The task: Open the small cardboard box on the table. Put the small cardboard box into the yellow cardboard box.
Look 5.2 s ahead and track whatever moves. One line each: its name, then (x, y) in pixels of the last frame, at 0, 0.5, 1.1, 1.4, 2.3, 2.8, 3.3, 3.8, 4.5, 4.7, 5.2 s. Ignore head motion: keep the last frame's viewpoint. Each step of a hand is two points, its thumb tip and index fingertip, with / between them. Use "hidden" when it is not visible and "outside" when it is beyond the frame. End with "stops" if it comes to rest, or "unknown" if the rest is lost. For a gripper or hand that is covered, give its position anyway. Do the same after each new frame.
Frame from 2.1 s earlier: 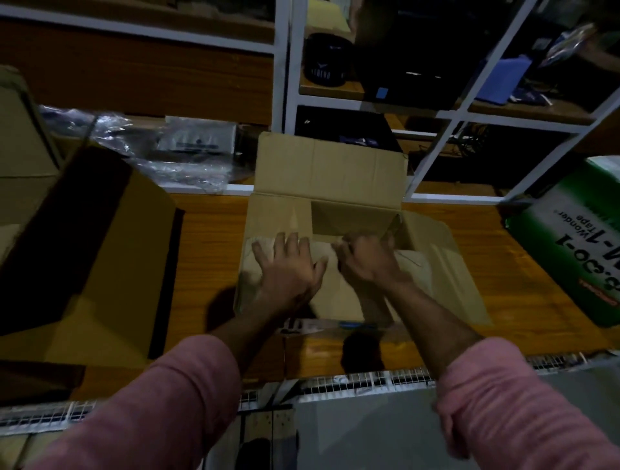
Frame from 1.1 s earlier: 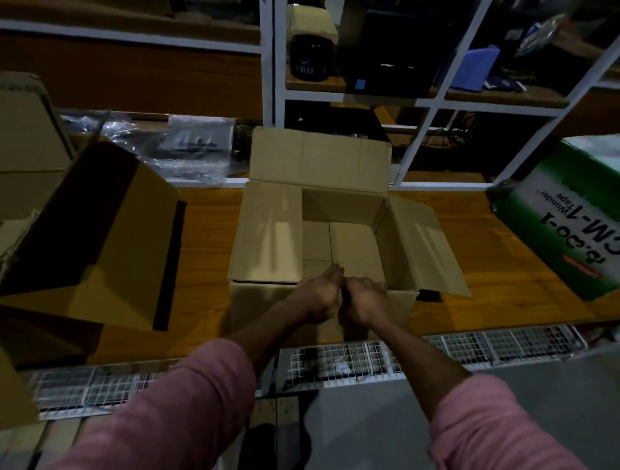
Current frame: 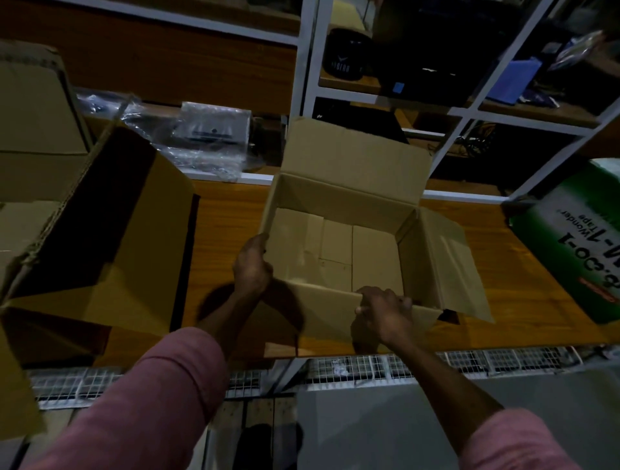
small open brown cardboard box: (344, 250) (340, 252) (344, 255) (346, 251) (216, 54) outside outside (12, 138) (12, 153) (14, 175) (11, 202)
left hand: (264, 263)/(263, 235) (296, 307)/(272, 271) (291, 327)/(283, 261) (295, 310)/(280, 247) unknown
right hand: (363, 311)/(355, 297) (381, 335)/(410, 308) (378, 334)/(406, 297) (382, 335)/(418, 286) (224, 300)/(369, 153) outside outside outside outside outside outside

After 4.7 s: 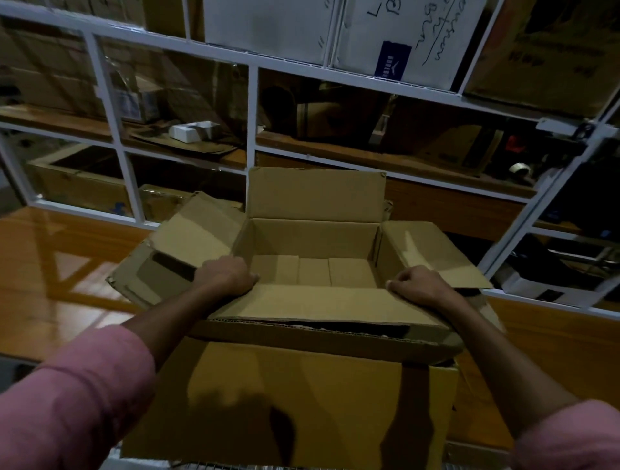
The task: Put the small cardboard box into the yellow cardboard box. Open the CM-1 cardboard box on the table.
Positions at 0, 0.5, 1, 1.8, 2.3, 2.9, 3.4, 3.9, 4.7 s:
small open brown cardboard box: (312, 266) (308, 285) stops
left hand: (258, 273)/(237, 280) (268, 286)/(251, 286) (350, 281)/(345, 258) outside outside outside outside outside outside
right hand: (386, 282)/(392, 291) (369, 306)/(378, 317) (385, 276)/(391, 268) outside outside outside outside outside outside

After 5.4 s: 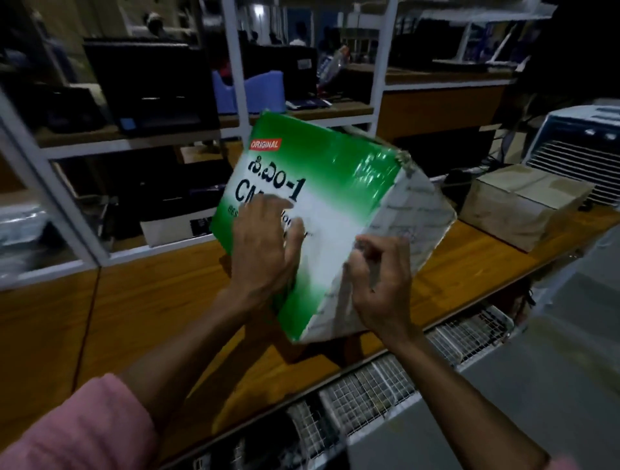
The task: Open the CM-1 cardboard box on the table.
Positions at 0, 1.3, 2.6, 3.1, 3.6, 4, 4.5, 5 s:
green and white CM-1 cardboard box: (325, 225) (282, 260) (68, 331) (78, 330) (83, 326) (85, 325) (37, 338) (74, 327)
left hand: (294, 215)/(286, 210) (193, 197)/(176, 189) outside outside outside outside outside outside
right hand: (359, 249)/(359, 241) (313, 212)/(312, 202) outside (74, 248)/(117, 209) (155, 246)/(152, 263) (126, 228)/(137, 226) outside outside

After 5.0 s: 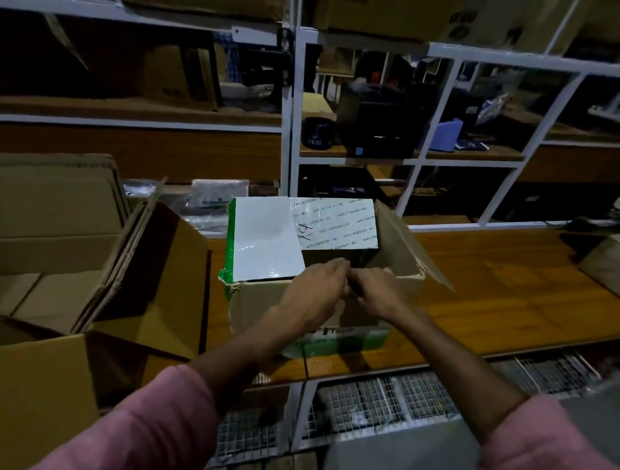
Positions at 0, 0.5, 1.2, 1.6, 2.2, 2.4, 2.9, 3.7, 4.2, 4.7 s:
green and white CM-1 cardboard box: (320, 276) (326, 273) (318, 281) (308, 299) (308, 284) (307, 271) (313, 271) (293, 273) (302, 286) (317, 283)
left hand: (332, 292)/(347, 264) (304, 247)/(291, 225) (229, 274)/(233, 261) (223, 279)/(224, 256) (275, 265)/(274, 262) (280, 234)/(276, 200) (276, 220)/(266, 195) (284, 277)/(276, 285) (261, 319)/(249, 273) (266, 337)/(257, 265)
right hand: (349, 290)/(345, 284) (351, 292)/(353, 294) (313, 291)/(324, 292) (304, 282)/(308, 306) (289, 274)/(291, 239) (310, 224)/(317, 187) (324, 215)/(322, 200) (321, 276)/(324, 287) (346, 323)/(362, 298) (365, 339)/(395, 287)

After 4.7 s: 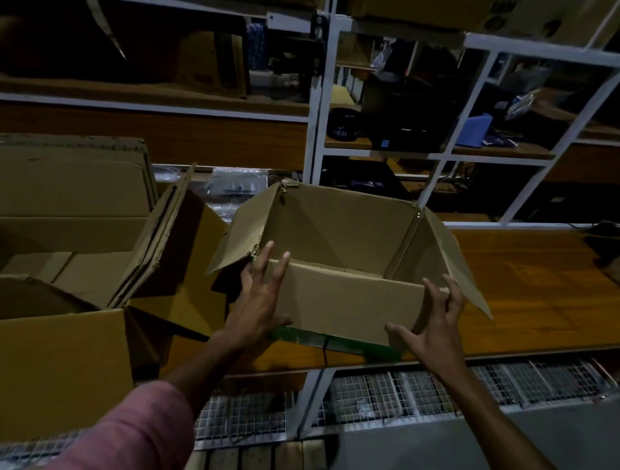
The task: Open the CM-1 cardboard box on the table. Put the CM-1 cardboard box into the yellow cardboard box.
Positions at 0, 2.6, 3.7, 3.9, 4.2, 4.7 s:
green and white CM-1 cardboard box: (344, 271) outside outside outside outside outside
left hand: (292, 322)/(287, 251) outside outside outside outside outside
right hand: (389, 329)/(423, 280) outside outside/(16, 239) outside/(12, 246) outside outside

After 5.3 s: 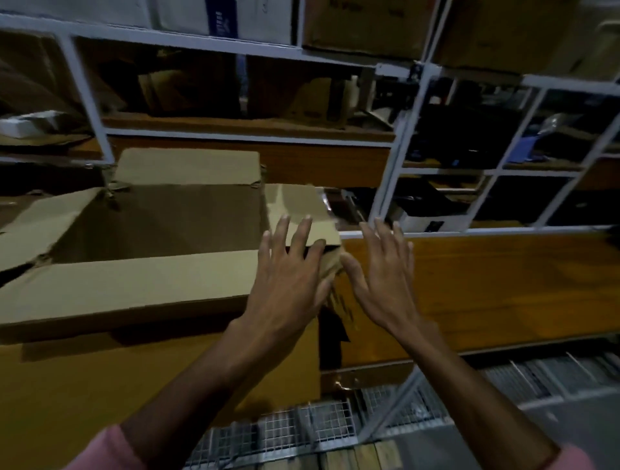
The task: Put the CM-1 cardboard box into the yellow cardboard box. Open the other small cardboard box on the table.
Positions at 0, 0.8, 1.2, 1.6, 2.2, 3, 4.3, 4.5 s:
left hand: (334, 274)/(322, 238) outside outside outside outside outside outside outside
right hand: (347, 252)/(364, 223) outside outside outside outside outside outside outside

